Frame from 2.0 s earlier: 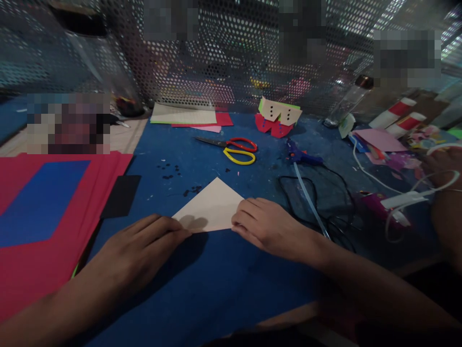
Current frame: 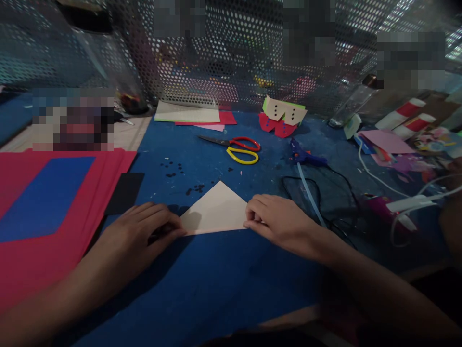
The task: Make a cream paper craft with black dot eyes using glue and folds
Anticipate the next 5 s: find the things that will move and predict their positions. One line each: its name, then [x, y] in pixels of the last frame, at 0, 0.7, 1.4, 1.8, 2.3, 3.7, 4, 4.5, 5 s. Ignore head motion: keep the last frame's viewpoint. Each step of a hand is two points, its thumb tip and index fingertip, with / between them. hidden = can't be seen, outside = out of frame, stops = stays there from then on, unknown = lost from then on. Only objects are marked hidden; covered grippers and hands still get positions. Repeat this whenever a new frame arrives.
left hand: [181, 228]/[178, 229] [172, 244]/[197, 238] [194, 254]/[208, 242] [196, 252]/[213, 233] [198, 257]/[216, 234] [197, 255]/[214, 236] [197, 260]/[209, 238] [177, 249]/[199, 237] [181, 241]/[192, 240]
right hand: [247, 222]/[253, 223] [264, 219]/[255, 222] [265, 220]/[255, 221] [266, 220]/[254, 221] [267, 220]/[255, 222] [235, 239]/[225, 232] [239, 238]/[230, 233] [240, 230]/[237, 230] [243, 228]/[239, 231]

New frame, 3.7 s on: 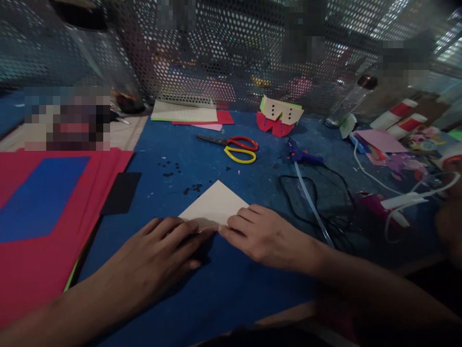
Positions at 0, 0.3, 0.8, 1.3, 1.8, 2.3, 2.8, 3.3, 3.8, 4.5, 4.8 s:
left hand: [195, 254]/[213, 235] [196, 259]/[208, 236] [175, 248]/[198, 236] [180, 240]/[190, 239] [183, 238]/[187, 237] [183, 233]/[183, 235] [182, 228]/[181, 229] [177, 226]/[181, 228] [172, 245]/[197, 234] [195, 253]/[206, 241] [197, 259]/[208, 235]
right hand: [233, 237]/[224, 231] [237, 236]/[229, 232] [238, 228]/[235, 229] [241, 227]/[237, 229] [237, 232]/[236, 232] [236, 231]/[237, 231] [237, 224]/[244, 226] [242, 222]/[244, 224] [252, 222]/[243, 223] [246, 226]/[229, 225] [242, 229]/[218, 226]

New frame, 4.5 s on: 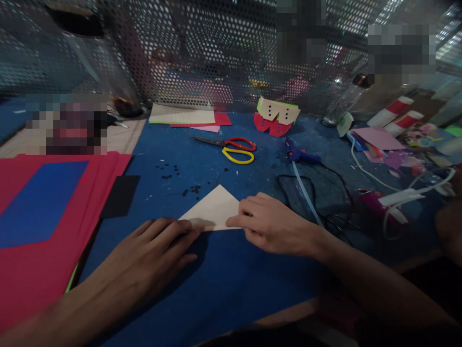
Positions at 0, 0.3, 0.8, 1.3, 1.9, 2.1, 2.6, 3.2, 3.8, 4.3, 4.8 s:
cream paper triangle with a rolled edge: [217, 209] [217, 208] [217, 208] [216, 208] [217, 208] [218, 209] [219, 210] [219, 210] [218, 211] [216, 212] [208, 179]
left hand: [194, 254]/[205, 242] [196, 260]/[207, 236] [200, 267]/[211, 234] [199, 267]/[213, 234] [196, 264]/[213, 234] [197, 265]/[213, 233] [195, 264]/[212, 233] [195, 260]/[208, 235] [183, 255]/[195, 231] [162, 245]/[166, 226] [207, 233]/[206, 221]
right hand: [245, 226]/[228, 226] [241, 229]/[217, 226] [237, 234]/[215, 228] [241, 236]/[224, 233] [237, 226]/[235, 227] [245, 225]/[243, 226] [257, 219]/[258, 223] [270, 216]/[269, 221] [242, 220]/[242, 220] [238, 221]/[242, 221] [238, 200]/[241, 201]

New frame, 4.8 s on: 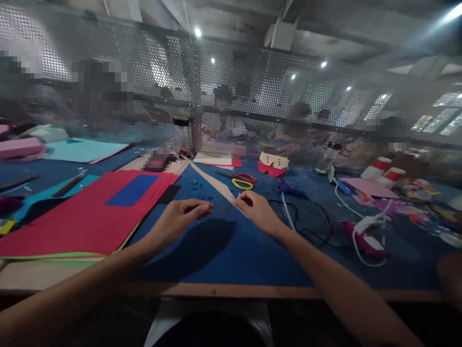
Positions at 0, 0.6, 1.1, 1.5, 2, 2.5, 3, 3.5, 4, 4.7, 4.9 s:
cream paper triangle with a rolled edge: [219, 186] [231, 179] [225, 186] [234, 201] [235, 210] [234, 209] [234, 211] [233, 210] [236, 208] [221, 180] [229, 192]
left hand: [212, 207]/[213, 208] [228, 195]/[226, 198] [219, 190]/[215, 194] [225, 199]/[222, 202] [229, 205]/[225, 208] [227, 205]/[223, 209] [228, 207]/[225, 209] [228, 208]/[227, 212] [228, 206]/[225, 211] [212, 187]/[208, 188] [218, 195]/[215, 196]
right hand: [234, 201]/[236, 205] [232, 201]/[232, 205] [243, 182]/[244, 183] [233, 178]/[236, 182] [231, 185]/[235, 190] [230, 189]/[232, 192] [229, 190]/[232, 196] [227, 192]/[230, 196] [231, 187]/[235, 193] [272, 178]/[272, 174] [286, 190]/[290, 184]

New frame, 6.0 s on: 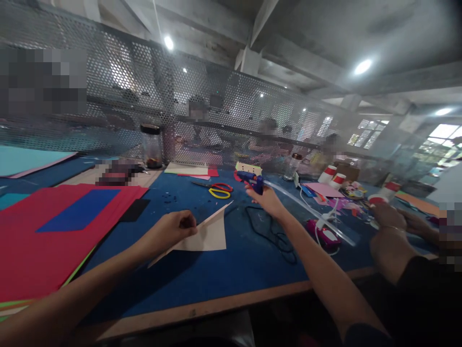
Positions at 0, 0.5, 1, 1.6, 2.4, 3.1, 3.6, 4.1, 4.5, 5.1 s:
blue hot glue gun: [253, 180] [233, 200] [227, 210] [232, 213] [221, 229] [219, 229] [222, 228] [226, 224] [228, 221] [233, 218]
left hand: [199, 230]/[195, 230] [198, 233]/[196, 233] [194, 234]/[197, 235] [186, 240]/[191, 239] stops
right hand: [247, 190]/[246, 189] [224, 212]/[223, 211] [218, 219]/[219, 219] [225, 227]/[224, 228] [220, 243]/[220, 240] [219, 243]/[222, 242] [223, 241]/[227, 241] [225, 237]/[231, 237] [228, 234]/[232, 234] [233, 230]/[234, 228]

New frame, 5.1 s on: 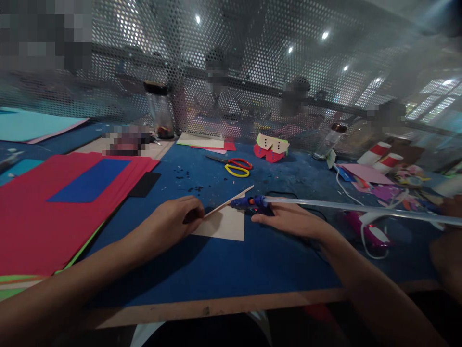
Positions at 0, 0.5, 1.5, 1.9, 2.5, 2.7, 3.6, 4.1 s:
blue hot glue gun: [253, 203] [258, 198] [296, 176] [286, 179] stops
left hand: [200, 218]/[202, 220] [200, 218]/[201, 220] [202, 218]/[206, 221] [202, 218]/[206, 223] [200, 219]/[208, 222] [202, 216]/[212, 217] stops
right hand: [252, 217]/[253, 212] [255, 213]/[255, 210] [292, 181]/[298, 178] [287, 184]/[289, 178] [236, 204]/[229, 205] [236, 206]/[230, 206] [220, 205]/[227, 203] [219, 208]/[224, 204]

